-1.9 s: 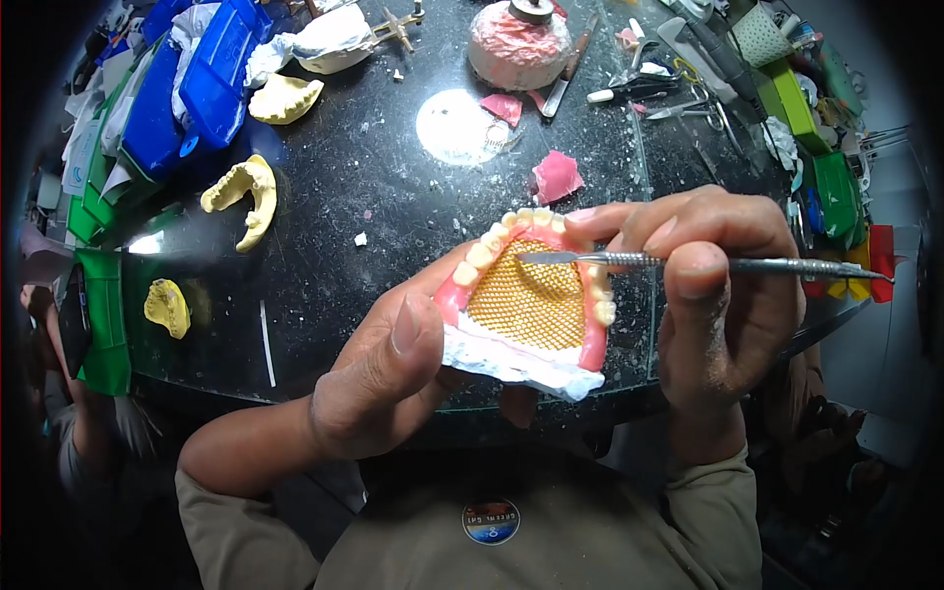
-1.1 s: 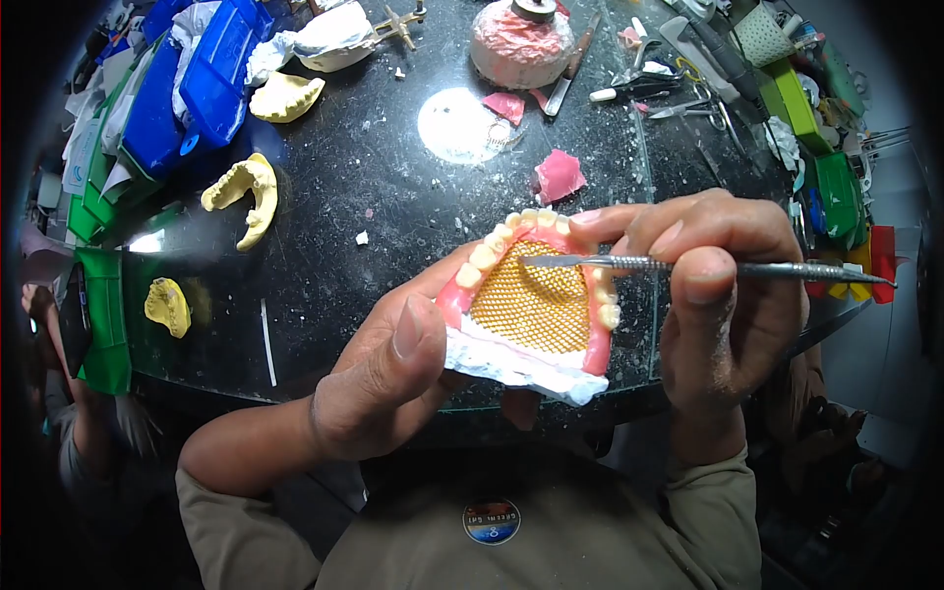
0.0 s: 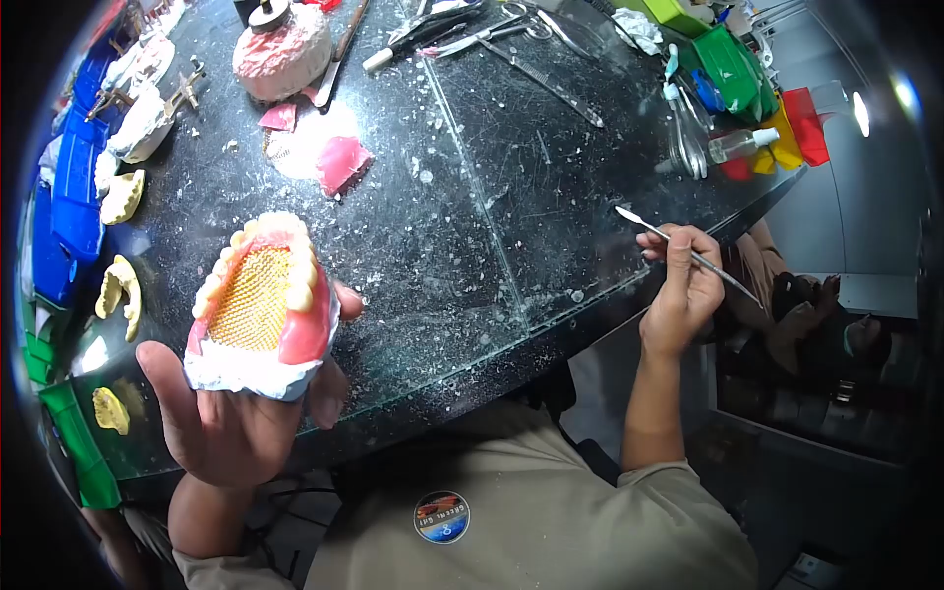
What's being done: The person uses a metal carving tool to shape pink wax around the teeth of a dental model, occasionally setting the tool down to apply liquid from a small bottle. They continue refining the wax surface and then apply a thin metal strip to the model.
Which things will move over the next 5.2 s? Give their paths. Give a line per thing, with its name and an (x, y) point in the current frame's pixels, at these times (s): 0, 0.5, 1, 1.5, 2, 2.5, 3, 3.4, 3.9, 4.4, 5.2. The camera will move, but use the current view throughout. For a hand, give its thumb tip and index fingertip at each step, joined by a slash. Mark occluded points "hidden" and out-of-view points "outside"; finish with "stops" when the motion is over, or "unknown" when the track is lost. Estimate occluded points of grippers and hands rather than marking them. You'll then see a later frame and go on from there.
metal wax carving tool: (689, 254) (688, 254) (648, 214) (312, 185) (322, 190) (317, 194) (320, 197) (319, 202) (315, 207) (328, 201) (327, 202)
left hand: (130, 341)/(264, 231) (133, 331)/(257, 226) (127, 328)/(288, 233) (116, 345)/(287, 232) (116, 341)/(287, 235) (117, 341)/(289, 234) (112, 343)/(283, 232) (114, 342)/(287, 231) stops
right hand: (682, 236)/(675, 231) (684, 239)/(673, 234) (691, 212)/(657, 200) (273, 199)/(320, 174) (273, 220)/(322, 183) (277, 219)/(317, 182) (281, 234)/(318, 186) (274, 238)/(322, 189) (268, 239)/(320, 198) (280, 229)/(327, 190) (278, 228)/(326, 189)

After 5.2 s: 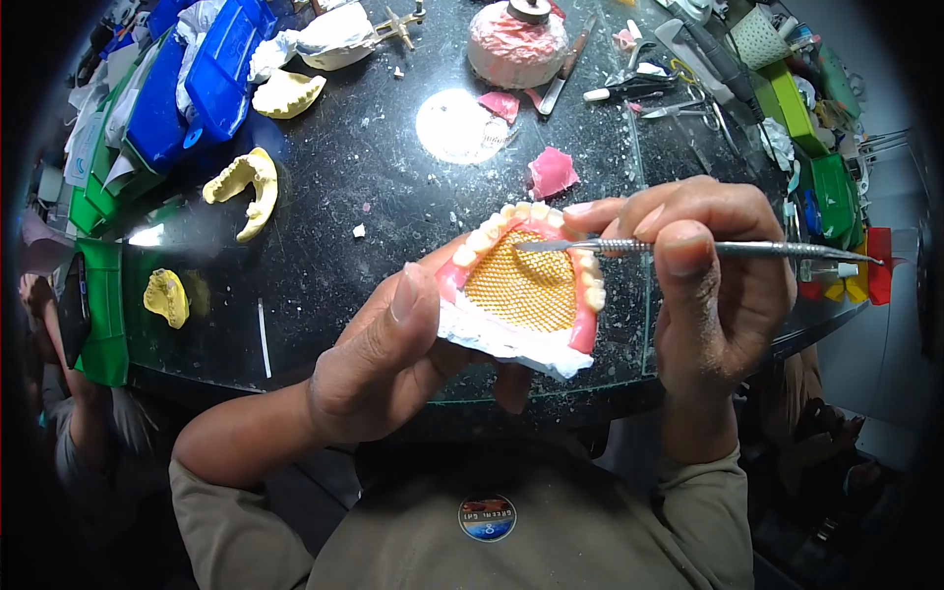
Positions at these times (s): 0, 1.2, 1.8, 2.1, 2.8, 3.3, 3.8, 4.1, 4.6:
dental model with pink wax and gold mesh: (522, 288) (520, 288) (519, 287) (518, 286) (521, 286) (523, 288) (524, 288) (524, 288) (495, 285)
metal wax carving tool: (699, 248) (699, 246) (698, 244) (701, 244) (702, 246) (703, 247) (705, 248) (706, 248) (847, 278)
left hand: (391, 246)/(524, 225) (391, 250)/(525, 223) (393, 242)/(520, 223) (389, 246)/(522, 225) (388, 245)/(528, 225) (388, 245)/(528, 225) (393, 246)/(520, 225) (388, 245)/(522, 225) (349, 223)/(504, 214)
right hand: (686, 252)/(664, 226) (686, 253)/(664, 227) (684, 249)/(662, 224) (688, 252)/(662, 227) (688, 250)/(663, 225) (690, 259)/(664, 226) (685, 255)/(660, 229) (688, 252)/(662, 227) (878, 306)/(859, 269)

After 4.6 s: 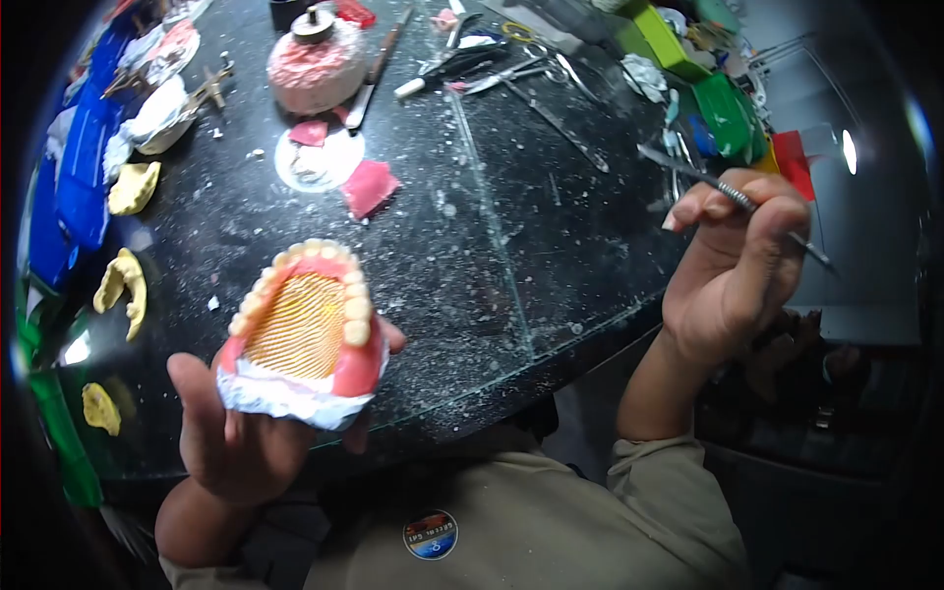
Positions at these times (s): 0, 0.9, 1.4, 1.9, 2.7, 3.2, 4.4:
dental model with pink wax and gold mesh: (301, 333) (310, 318) (307, 321) (292, 330) (298, 328) (295, 324) (270, 315)
metal wax carving tool: (739, 198) (678, 288) (554, 206) (406, 221) (408, 233) (430, 216) (506, 159)
left hand: (152, 329)/(308, 255) (166, 333)/(323, 247) (174, 335)/(332, 253) (146, 341)/(326, 257) (157, 339)/(325, 254) (157, 332)/(330, 253) (128, 353)/(322, 248)
right hand: (793, 221)/(754, 184) (675, 276)/(665, 274) (645, 182)/(554, 159) (398, 218)/(393, 204) (384, 248)/(389, 211) (450, 208)/(417, 193) (591, 157)/(529, 123)

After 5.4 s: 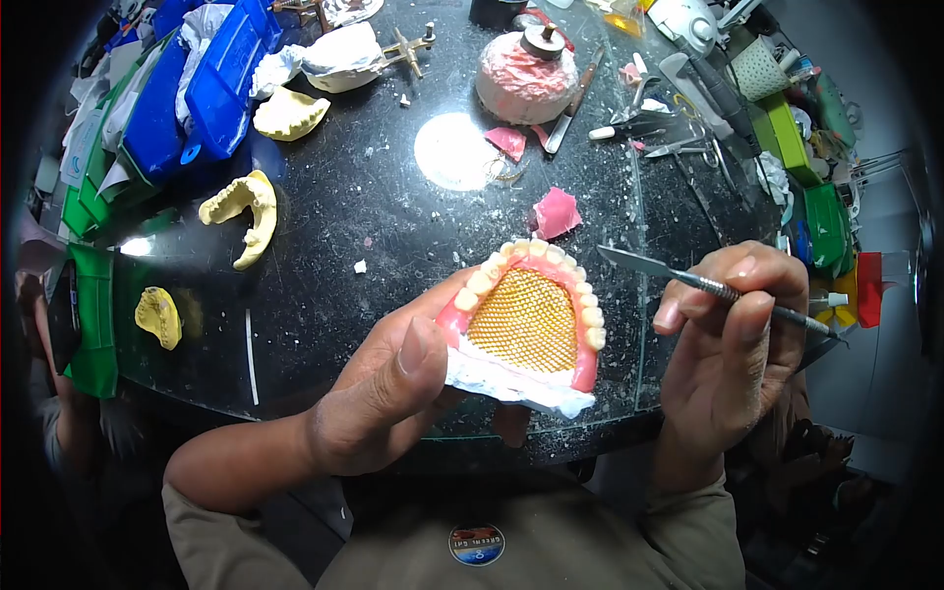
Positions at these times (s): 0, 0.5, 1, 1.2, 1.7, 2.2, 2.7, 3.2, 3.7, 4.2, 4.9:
dental model with pink wax and gold mesh: (522, 326) (522, 323) (489, 315) (494, 316) (487, 308) (495, 313) (532, 332) stops
metal wax carving tool: (723, 291) (725, 311) (773, 390) (758, 393) (756, 386) (757, 386) (776, 373) (725, 292) (705, 293) (707, 296) (711, 299)
left hand: (397, 320)/(538, 275) (401, 326)/(538, 272) (385, 276)/(488, 246) (400, 293)/(501, 252) (377, 278)/(499, 245) (380, 286)/(509, 245) (425, 315)/(527, 278) (419, 341)/(531, 274) (435, 336)/(529, 280) (439, 345)/(529, 274) (402, 351)/(525, 271)
right hand: (773, 314)/(736, 261) (777, 331)/(736, 281) (777, 383)/(771, 373) (756, 382)/(754, 375) (753, 375)/(751, 368) (754, 373)/(751, 368) (794, 378)/(780, 361) (743, 286)/(691, 267) (707, 297)/(671, 273) (709, 304)/(670, 273) (706, 307)/(671, 271)

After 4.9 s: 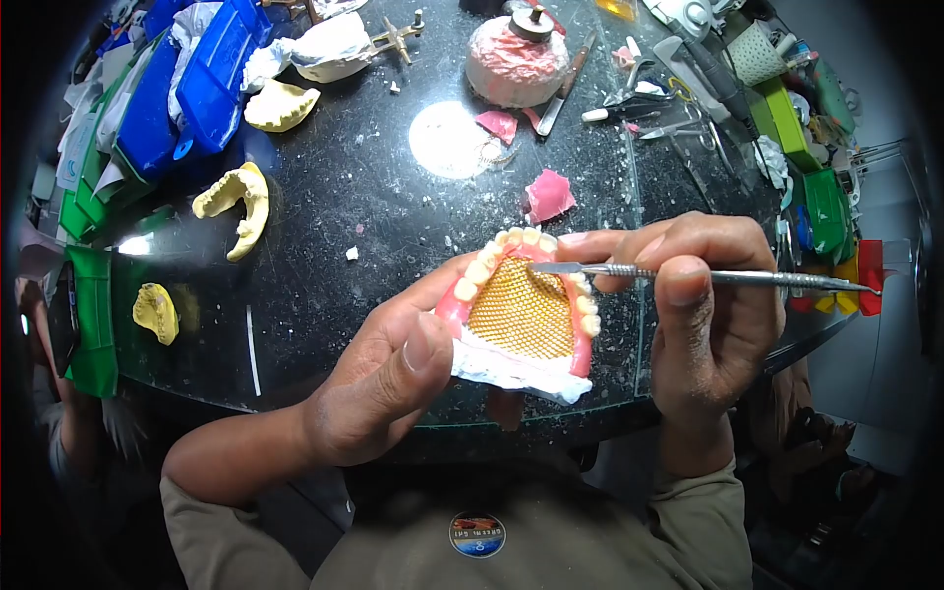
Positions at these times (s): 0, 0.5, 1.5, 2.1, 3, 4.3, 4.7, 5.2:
dental model with pink wax and gold mesh: (518, 314) (517, 314) (517, 316) (517, 317) (498, 286) (523, 313) (524, 313) (515, 303)
metal wax carving tool: (705, 276) (704, 276) (705, 278) (704, 279) (859, 295) (758, 366) (787, 324) (730, 262)
left hand: (373, 328)/(515, 253) (385, 328)/(517, 255) (376, 330)/(522, 254) (384, 325)/(519, 258) (350, 272)/(494, 244) (413, 337)/(520, 255) (434, 351)/(523, 252) (439, 330)/(519, 255)
right hand: (700, 283)/(664, 249) (698, 286)/(665, 250) (704, 284)/(667, 254) (708, 281)/(669, 256) (872, 293)/(854, 263) (760, 354)/(751, 350) (830, 344)/(795, 302) (793, 261)/(716, 237)

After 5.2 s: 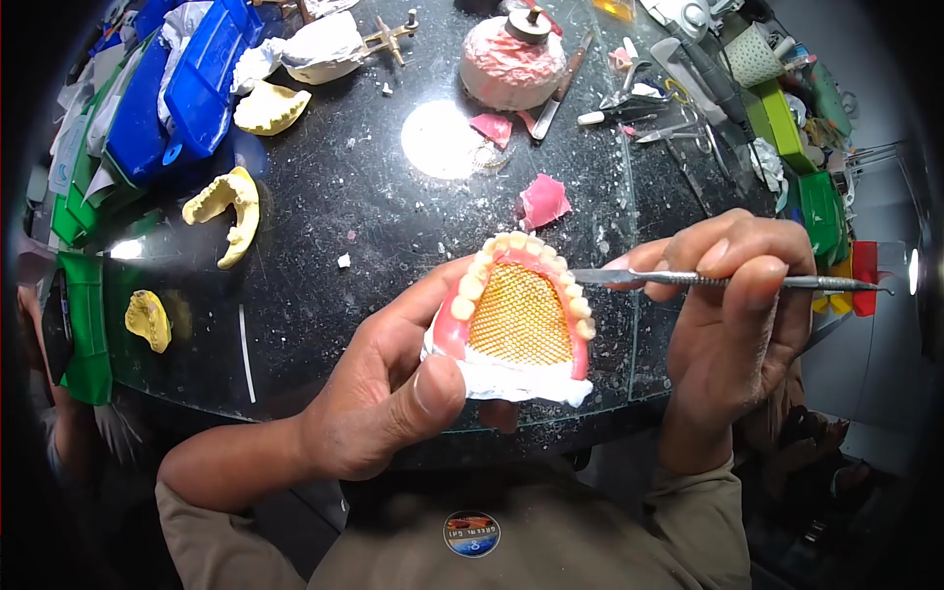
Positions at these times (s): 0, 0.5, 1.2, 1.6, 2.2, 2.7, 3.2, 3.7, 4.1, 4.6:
metal wax carving tool: (730, 280) (718, 288) (714, 288) (714, 291) (724, 289) (715, 288) (702, 291) (696, 294) stops
left hand: (437, 365)/(514, 263) (447, 371)/(506, 255) (455, 386)/(498, 249) (459, 390)/(500, 247) (474, 384)/(495, 245) (489, 398)/(495, 241) (482, 388)/(492, 239) (471, 384)/(494, 244) (477, 386)/(493, 243) (468, 393)/(492, 245)
right hand: (794, 283)/(716, 253) (766, 297)/(692, 264) (761, 293)/(692, 261) (758, 292)/(686, 266) (767, 298)/(699, 260) (752, 296)/(690, 264) (689, 293)/(661, 266) (658, 303)/(649, 266) (658, 303)/(649, 261) (656, 302)/(646, 271)

